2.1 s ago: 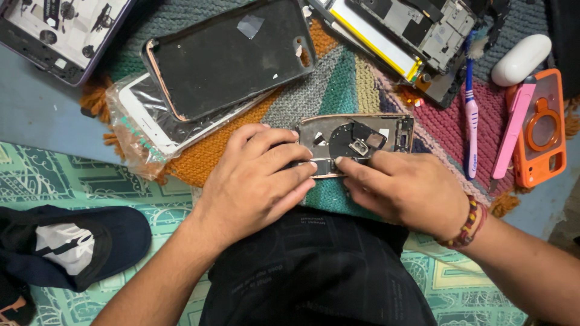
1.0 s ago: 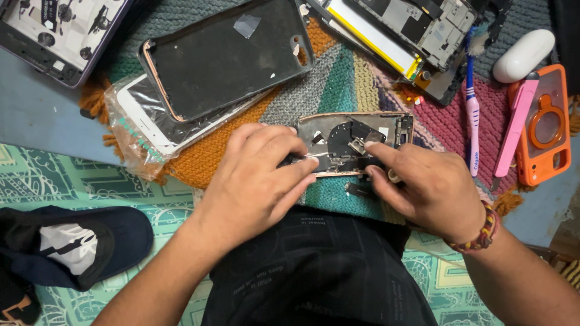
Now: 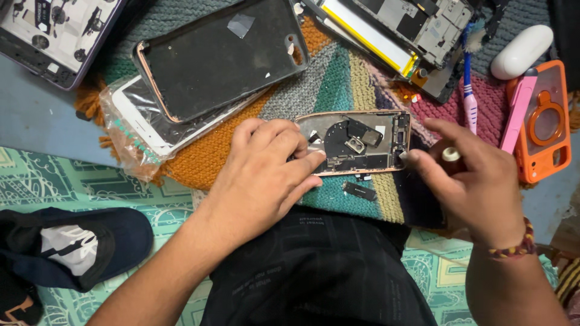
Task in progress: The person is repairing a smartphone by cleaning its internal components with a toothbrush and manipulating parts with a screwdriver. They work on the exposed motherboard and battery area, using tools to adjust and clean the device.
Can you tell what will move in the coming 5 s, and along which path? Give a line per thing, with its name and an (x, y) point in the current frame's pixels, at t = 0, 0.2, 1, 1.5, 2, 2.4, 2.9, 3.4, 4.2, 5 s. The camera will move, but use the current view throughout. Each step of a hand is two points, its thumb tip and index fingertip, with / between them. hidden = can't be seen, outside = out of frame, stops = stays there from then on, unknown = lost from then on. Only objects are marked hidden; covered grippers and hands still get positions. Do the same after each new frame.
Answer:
red screwdriver with white cap: (449, 158) (442, 167) (445, 181) (480, 183) (463, 174) (459, 171) (469, 176) (468, 186) (459, 169) (453, 172)
left hand: (319, 186)/(321, 159) (317, 187)/(319, 159) (331, 186)/(334, 162) (391, 189)/(399, 166) (386, 185)/(400, 162) (386, 185)/(398, 162) (388, 187)/(399, 166) (386, 175)/(385, 164) (385, 191)/(397, 164) (383, 188)/(397, 160)
right hand: (411, 158)/(426, 123) (409, 171)/(417, 141) (416, 179)/(415, 165) (515, 168)/(486, 168) (490, 177)/(487, 179) (481, 174)/(481, 177) (504, 182)/(492, 172) (514, 198)/(499, 184) (481, 169)/(481, 173) (450, 176)/(472, 169)

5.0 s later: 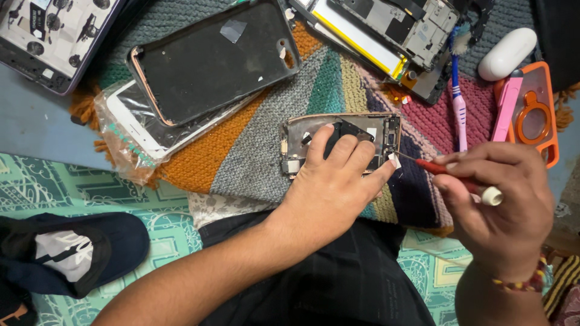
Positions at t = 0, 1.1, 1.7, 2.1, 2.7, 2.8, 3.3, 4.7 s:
red screwdriver with white cap: (444, 172) (449, 178) (452, 181) (442, 176) (417, 189) (422, 185) (465, 165) (404, 166)
left hand: (377, 189)/(390, 161) (378, 192)/(392, 162) (369, 189)/(388, 165) (375, 189)/(382, 163) (347, 172)/(352, 160) (330, 159)/(336, 147) (308, 144)/(313, 122) (298, 167)/(304, 148)
right hand: (442, 176)/(463, 169) (433, 191)/(449, 164) (438, 194)/(446, 166) (445, 198)/(452, 179) (427, 209)/(431, 190) (431, 205)/(435, 185) (467, 177)/(477, 154) (398, 169)/(397, 148)

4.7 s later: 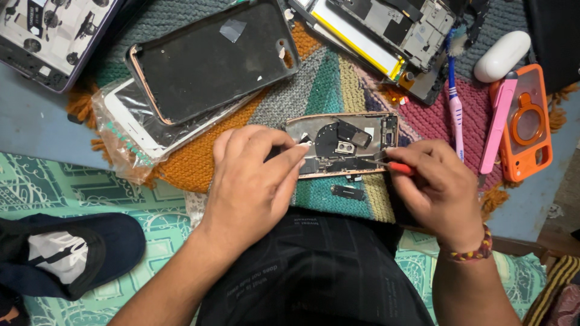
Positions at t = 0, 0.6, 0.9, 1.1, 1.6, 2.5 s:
red screwdriver with white cap: (402, 168) (399, 157) (401, 156) (380, 161) (432, 155) (406, 153)
left hand: (298, 169)/(304, 150) (294, 170)/(302, 151) (296, 172)/(303, 154) (302, 178)/(306, 158) (304, 183)/(309, 163) (306, 185)/(314, 164)
right hand: (396, 171)/(395, 151) (392, 164)/(393, 143) (391, 159)/(388, 145) (379, 163)/(374, 144) (414, 152)/(424, 138) (406, 162)/(417, 149)

